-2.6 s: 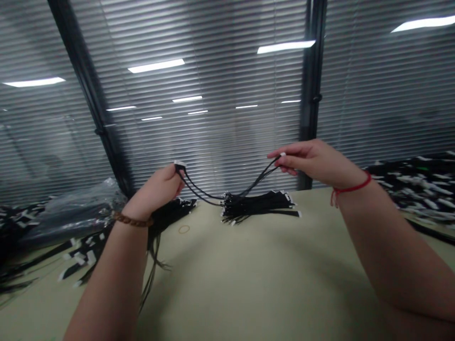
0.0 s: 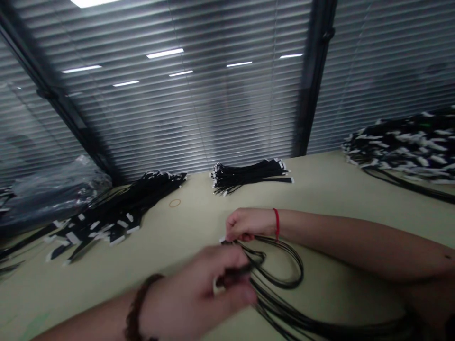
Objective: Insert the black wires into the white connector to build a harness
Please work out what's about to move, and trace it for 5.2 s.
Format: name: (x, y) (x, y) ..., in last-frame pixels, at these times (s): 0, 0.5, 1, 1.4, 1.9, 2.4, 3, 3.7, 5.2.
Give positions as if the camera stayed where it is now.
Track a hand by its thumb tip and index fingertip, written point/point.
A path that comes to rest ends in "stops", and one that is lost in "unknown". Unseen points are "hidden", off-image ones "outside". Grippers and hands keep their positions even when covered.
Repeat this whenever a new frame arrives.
black wire harness with white connectors: (262, 279) (235, 287) (242, 261) (234, 272) (237, 273) (239, 274) (239, 278) (236, 264) (238, 272)
left hand: (260, 292)/(245, 299) (217, 206)/(216, 217) (219, 274)/(215, 274) (233, 247)/(229, 256) (225, 250)/(227, 251) (228, 252)/(232, 252) (229, 248)/(228, 258) (211, 234)/(214, 221) (218, 246)/(219, 234)
right hand: (223, 238)/(232, 239) (225, 270)/(230, 259) (218, 223)/(233, 233) (218, 253)/(234, 254) (221, 256)/(224, 248) (219, 244)/(229, 245) (220, 255)/(229, 247) (261, 318)/(281, 279) (285, 205)/(302, 230)

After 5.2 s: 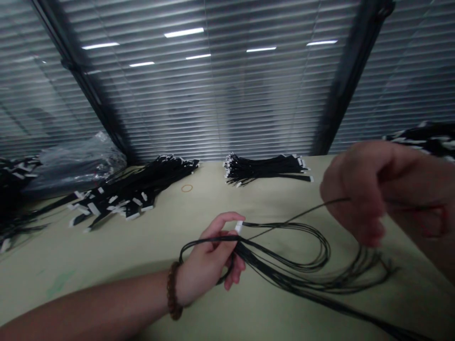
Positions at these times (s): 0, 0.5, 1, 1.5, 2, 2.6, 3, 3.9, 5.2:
black wire harness with white connectors: (270, 263) (269, 263) (260, 266) (258, 266) (259, 271) (252, 263) (255, 268) (256, 266) (260, 266)
left hand: (240, 234)/(240, 222) (239, 230)/(237, 219) (237, 233)/(237, 223) (239, 238)/(237, 224) (246, 243)/(244, 232) (244, 241)/(242, 229) (246, 243)/(243, 233) (243, 241)/(241, 228) (242, 237)/(238, 225)
right hand: (361, 195)/(370, 228) (283, 220)/(286, 224) (265, 231)/(274, 240) (264, 239)/(272, 247) (261, 239)/(267, 247) (262, 258)/(265, 269) (263, 259)/(265, 269) (254, 250)/(259, 264) (265, 241)/(272, 252)

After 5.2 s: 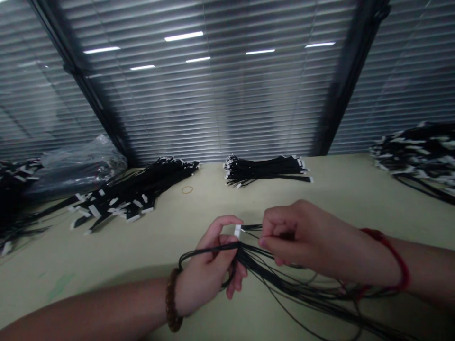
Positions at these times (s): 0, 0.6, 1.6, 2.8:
black wire harness with white connectors: (259, 267) (259, 268) (260, 270) (263, 281)
left hand: (242, 238)/(238, 227) (243, 240)/(239, 230) (244, 241)/(241, 232) (251, 253)/(252, 244)
right hand: (265, 242)/(272, 253) (266, 243)/(273, 255) (263, 243)/(270, 253) (258, 248)/(265, 248)

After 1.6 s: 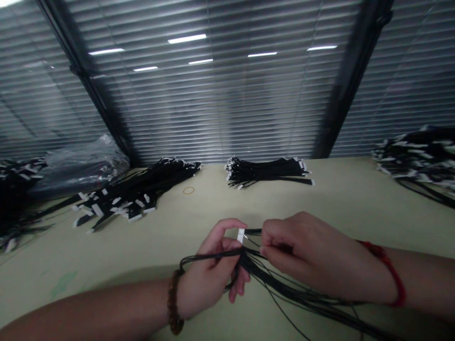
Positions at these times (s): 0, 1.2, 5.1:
black wire harness with white connectors: (262, 272) (265, 282) (259, 265)
left hand: (246, 242)/(243, 233) (253, 254)/(254, 246) (244, 238)/(244, 230)

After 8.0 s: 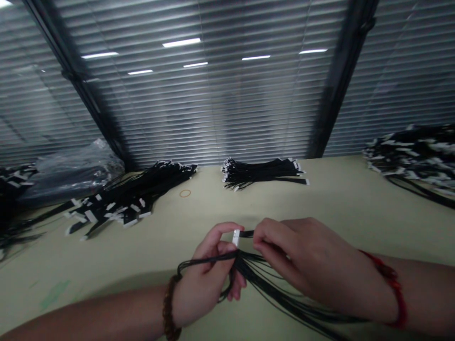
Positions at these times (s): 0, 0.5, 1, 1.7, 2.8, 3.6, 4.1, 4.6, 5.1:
right hand: (260, 243)/(261, 246) (262, 240)/(263, 249) (256, 245)/(261, 252) (258, 247)/(259, 253) (312, 277)/(318, 301) (312, 274)/(325, 323) unknown

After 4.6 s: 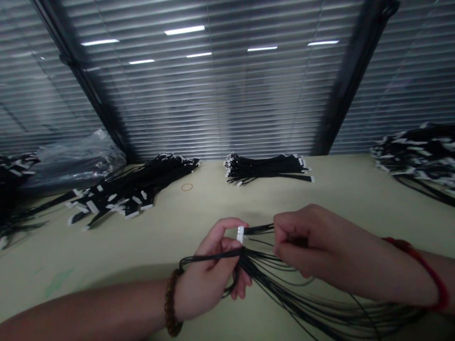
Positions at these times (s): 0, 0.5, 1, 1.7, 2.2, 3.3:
left hand: (245, 242)/(243, 233) (243, 244)/(241, 232) (244, 245)/(242, 233) (244, 247)/(243, 236) (245, 251)/(244, 238) (243, 257)/(246, 245)
right hand: (282, 247)/(289, 263) (275, 255)/(284, 274) (274, 261)/(288, 279) (276, 254)/(295, 274) (267, 247)/(272, 255) (265, 248)/(272, 257)

